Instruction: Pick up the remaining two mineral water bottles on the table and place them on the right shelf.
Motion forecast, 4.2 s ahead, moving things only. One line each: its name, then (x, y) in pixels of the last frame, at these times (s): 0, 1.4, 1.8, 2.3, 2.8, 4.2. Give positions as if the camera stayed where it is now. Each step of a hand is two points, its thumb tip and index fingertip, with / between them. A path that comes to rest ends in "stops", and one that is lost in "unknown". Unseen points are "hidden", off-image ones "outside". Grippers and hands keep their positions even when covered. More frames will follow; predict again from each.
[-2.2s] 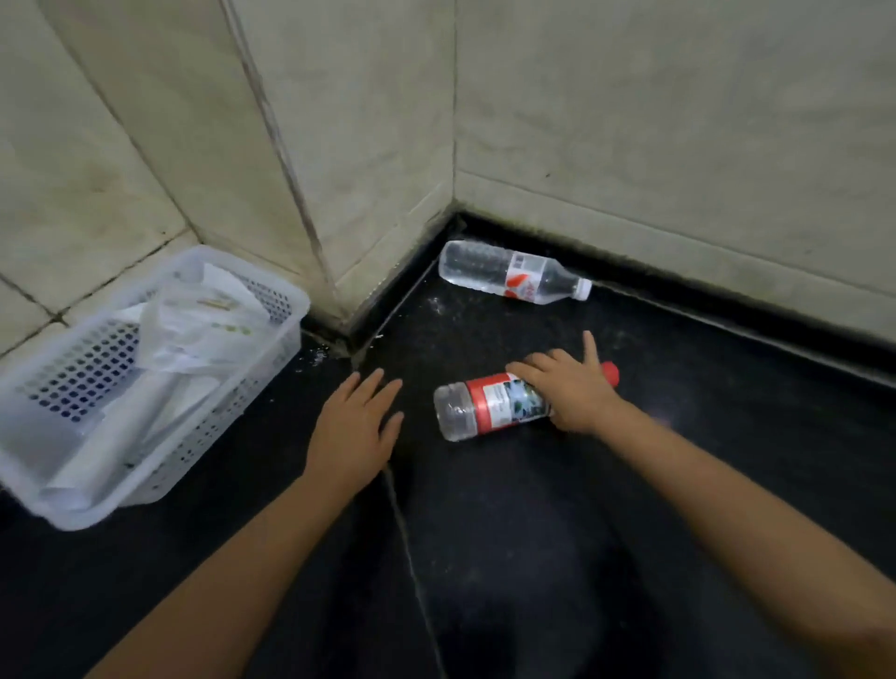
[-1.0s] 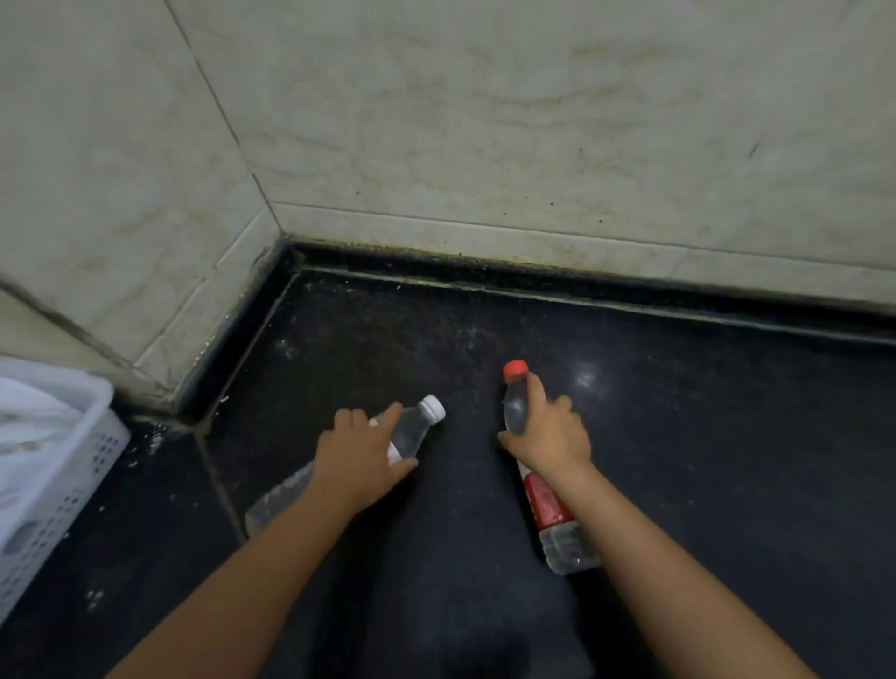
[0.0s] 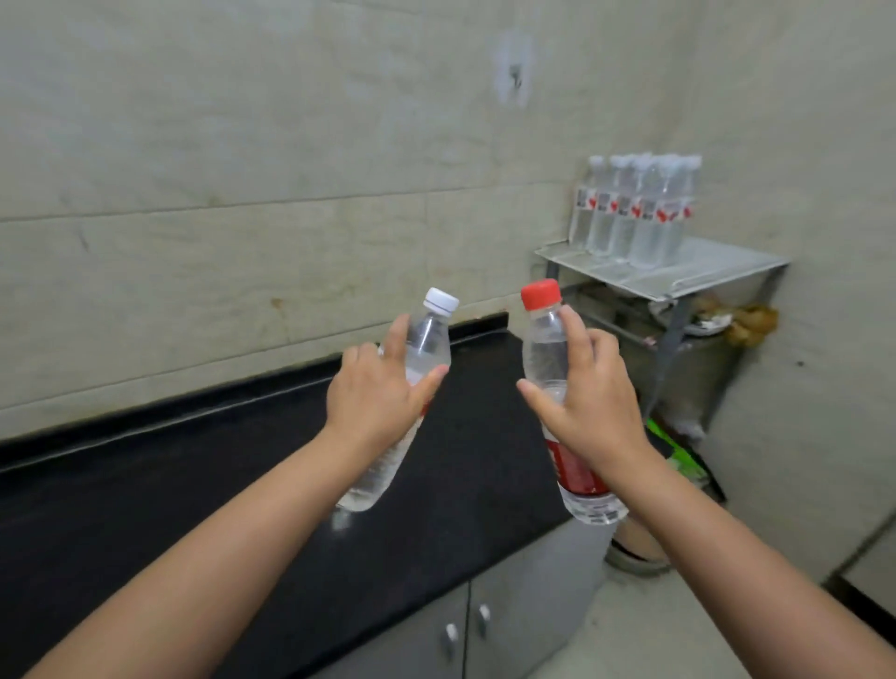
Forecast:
clear water bottle with white cap: (398, 403) (727, 206) (717, 207) stops
water bottle with red cap and red label: (571, 409) (763, 192) (748, 197) (752, 197) (767, 195) (746, 195)
left hand: (438, 360)/(397, 307) (741, 181)/(704, 170) (728, 188)/(703, 182) (713, 172)/(704, 160) (711, 173)/(708, 165) (713, 190)/(704, 163)
right hand: (516, 386)/(554, 305) (746, 181)/(743, 167) (726, 187)/(709, 183) (714, 162)/(712, 167) (730, 167)/(718, 165) (712, 173)/(705, 155)

